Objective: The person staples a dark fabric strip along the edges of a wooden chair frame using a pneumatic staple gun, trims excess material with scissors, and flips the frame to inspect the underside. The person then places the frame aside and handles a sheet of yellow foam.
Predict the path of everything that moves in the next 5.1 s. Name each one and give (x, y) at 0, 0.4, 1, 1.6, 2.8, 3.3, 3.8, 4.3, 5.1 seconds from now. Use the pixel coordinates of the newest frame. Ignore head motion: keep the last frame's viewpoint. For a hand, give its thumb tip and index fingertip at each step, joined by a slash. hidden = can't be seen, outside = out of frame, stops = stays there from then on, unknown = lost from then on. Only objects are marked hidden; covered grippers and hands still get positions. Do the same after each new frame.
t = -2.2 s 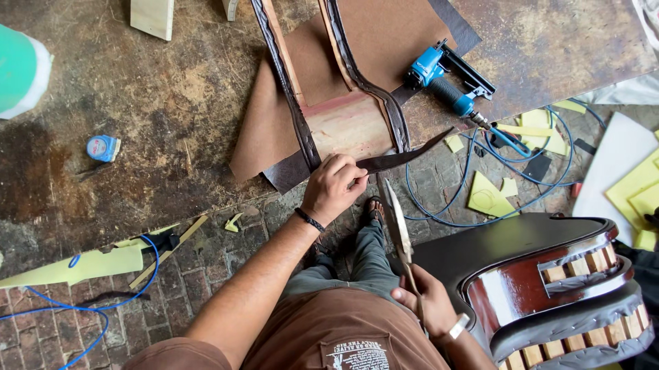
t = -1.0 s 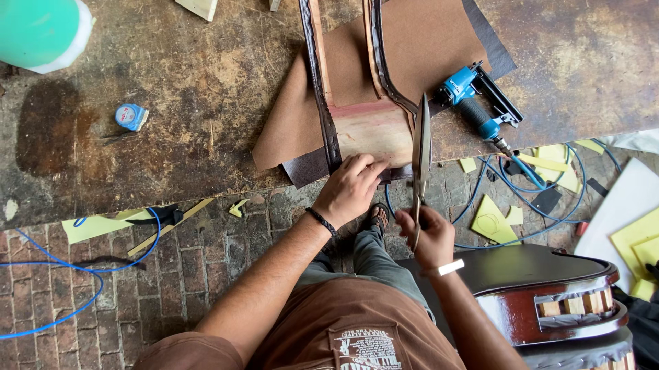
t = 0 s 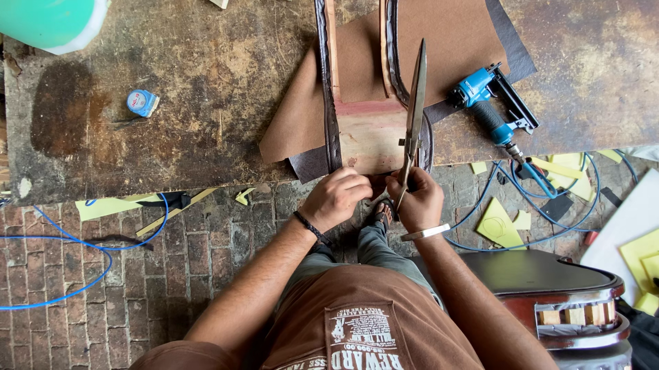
large metal scissors: (413, 134) (428, 176) (420, 143) (424, 148) (391, 241) (384, 216) (381, 219) (395, 214) (434, 109)
dark fabric strip: (378, 185) (383, 184) (382, 182) (382, 181) (382, 179) (383, 179) (393, 176) (375, 182) (381, 188)
left hand: (362, 189)/(369, 193) (368, 193)/(368, 193) (379, 196)/(375, 186) (368, 187)/(367, 186) (378, 190)/(372, 188) (377, 190)/(371, 192) (374, 186)/(369, 189) (365, 185)/(362, 191) (373, 198)/(365, 186)
right hand: (390, 178)/(397, 177) (404, 221)/(412, 220) (383, 194)/(390, 188) (382, 192)/(390, 189) (414, 278)/(392, 292) (406, 249)/(372, 255) (391, 256)/(376, 265) (405, 258)/(398, 271) (428, 140)/(443, 128)

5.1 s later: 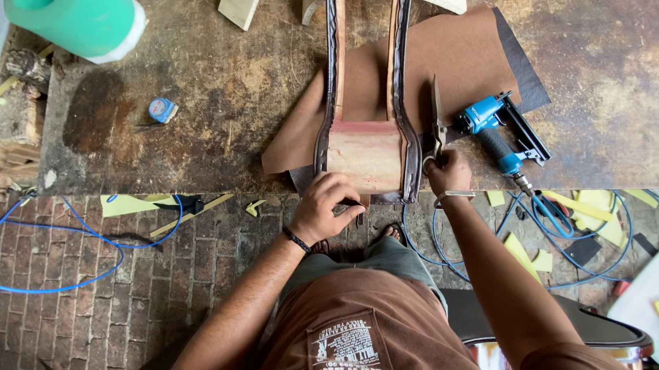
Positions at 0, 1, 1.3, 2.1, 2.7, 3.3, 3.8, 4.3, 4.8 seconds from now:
dark fabric strip: (369, 200) (371, 190) (372, 187) (371, 189) (368, 185) (370, 183) (378, 184) (379, 187) (383, 188)
left hand: (361, 210)/(353, 196) (358, 204)/(351, 199) (356, 200)/(349, 200) (360, 198)/(354, 195) (365, 197)/(360, 190) (366, 192)/(363, 185) (368, 191)/(369, 178) (370, 191)/(367, 186) (372, 187)/(373, 182)
right hand: (429, 159)/(445, 148) (386, 197)/(385, 199) (390, 194)/(390, 193) (382, 201)/(381, 198) (379, 201)/(377, 197) (384, 197)/(372, 192) (382, 193)/(380, 197) (382, 191)/(387, 194) (382, 193)/(399, 193)

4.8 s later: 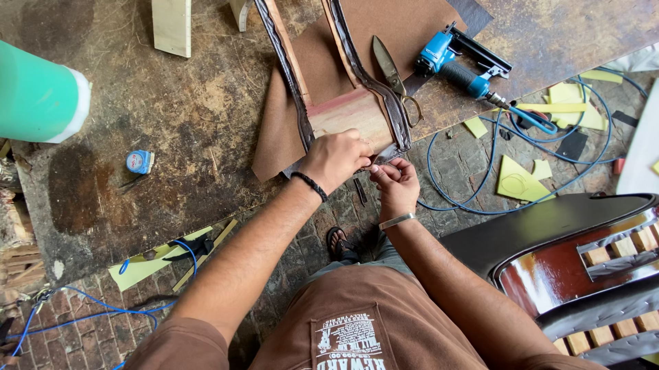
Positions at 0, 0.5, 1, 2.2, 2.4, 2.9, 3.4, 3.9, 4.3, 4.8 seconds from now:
blue pneumatic staple gun: (462, 63) (462, 63) (462, 63) (462, 63) (462, 63) (462, 63) (456, 75) (472, 105) (427, 190) (420, 192)
left hand: (364, 163)/(363, 159) (351, 159)/(358, 162) (355, 156)/(354, 159) (363, 174)/(360, 170) (364, 173)/(359, 170) (370, 173)/(365, 168) (370, 176)/(365, 171) (369, 172)/(363, 167) (375, 174)/(370, 166) (375, 172)/(370, 164)
right hand: (375, 167)/(391, 162) (372, 165)/(385, 161) (372, 166)/(384, 163) (375, 167)/(383, 161) (381, 162)/(385, 168) (380, 165)/(384, 170) (451, 106)/(468, 81) (457, 140)/(458, 134) (409, 217)/(416, 205) (405, 218)/(411, 212)

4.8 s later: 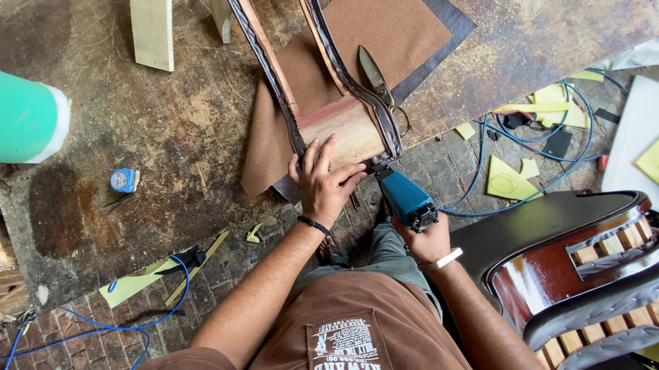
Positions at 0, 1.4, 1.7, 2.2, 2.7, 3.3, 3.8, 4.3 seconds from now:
wooden chair frame: (316, 90) (322, 91) (326, 91) (327, 88) (310, 78) (313, 67) (304, 48) (303, 50)
large metal scissors: (383, 90) (383, 90) (383, 90) (383, 90) (383, 90) (398, 99) (437, 12) (423, 23)
blue pneumatic staple gun: (407, 197) (386, 209) (388, 212) (441, 177) (469, 79) (475, 66) stops
dark fabric strip: (368, 165) (359, 170) (361, 171) (363, 169) (362, 178) (366, 205) (369, 210) (367, 225)
left hand: (363, 177)/(358, 169) (359, 191)/(348, 143) (348, 191)/(348, 142) (354, 189)/(344, 141) (353, 167)/(338, 159) (336, 176)/(337, 191) (340, 186)/(339, 201) (339, 200)/(327, 221)
right hand: (394, 220)/(400, 214) (376, 226)/(387, 230) (374, 225)/(385, 227) (423, 193)/(427, 192) (454, 104)/(460, 72) (383, 123)/(396, 96) (425, 31)/(441, 1) (343, 0)/outside

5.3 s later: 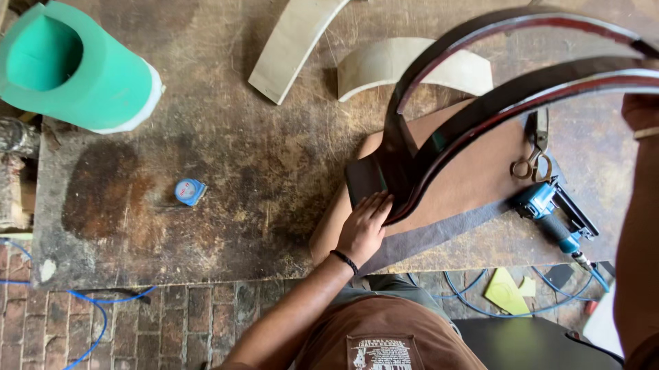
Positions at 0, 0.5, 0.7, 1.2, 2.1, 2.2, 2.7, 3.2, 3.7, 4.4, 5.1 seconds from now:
wooden chair frame: (505, 87) (503, 151) (500, 168) (494, 179) (477, 181) (478, 179) (480, 179) (481, 179) (483, 179) (488, 180) (497, 176)
left hand: (381, 222)/(392, 196) (369, 208)/(371, 203) (366, 225)/(362, 229) (375, 236)/(363, 232) (381, 228)/(366, 231) (380, 226)/(366, 230) (378, 225)/(367, 229) (381, 235)/(368, 229) (385, 233)/(369, 227) (378, 243)/(364, 227) (376, 238)/(388, 227)

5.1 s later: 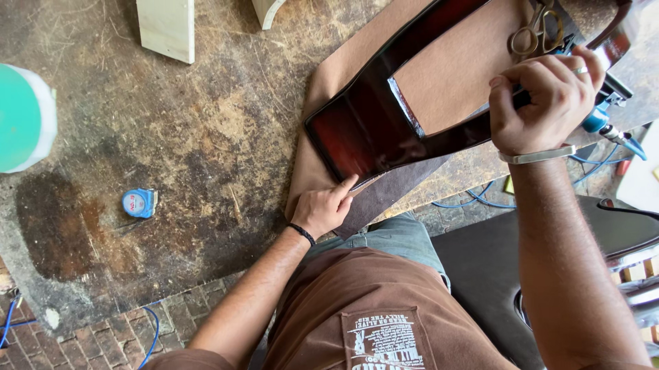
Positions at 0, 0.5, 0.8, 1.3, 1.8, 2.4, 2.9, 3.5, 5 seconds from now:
wooden chair frame: (463, 82) (524, 23) outside outside outside outside outside outside outside
left hand: (347, 198)/(356, 182) (369, 145)/(377, 132) (495, 60)/(505, 38) (636, 2)/(561, 13) (578, 32)/(524, 48) (573, 34)/(519, 48) (588, 23)/(528, 37) (617, 3)/(548, 22) outside
right hand: (518, 94)/(508, 96) (496, 66)/(503, 70) (540, 60)/(555, 13) outside outside outside outside outside outside

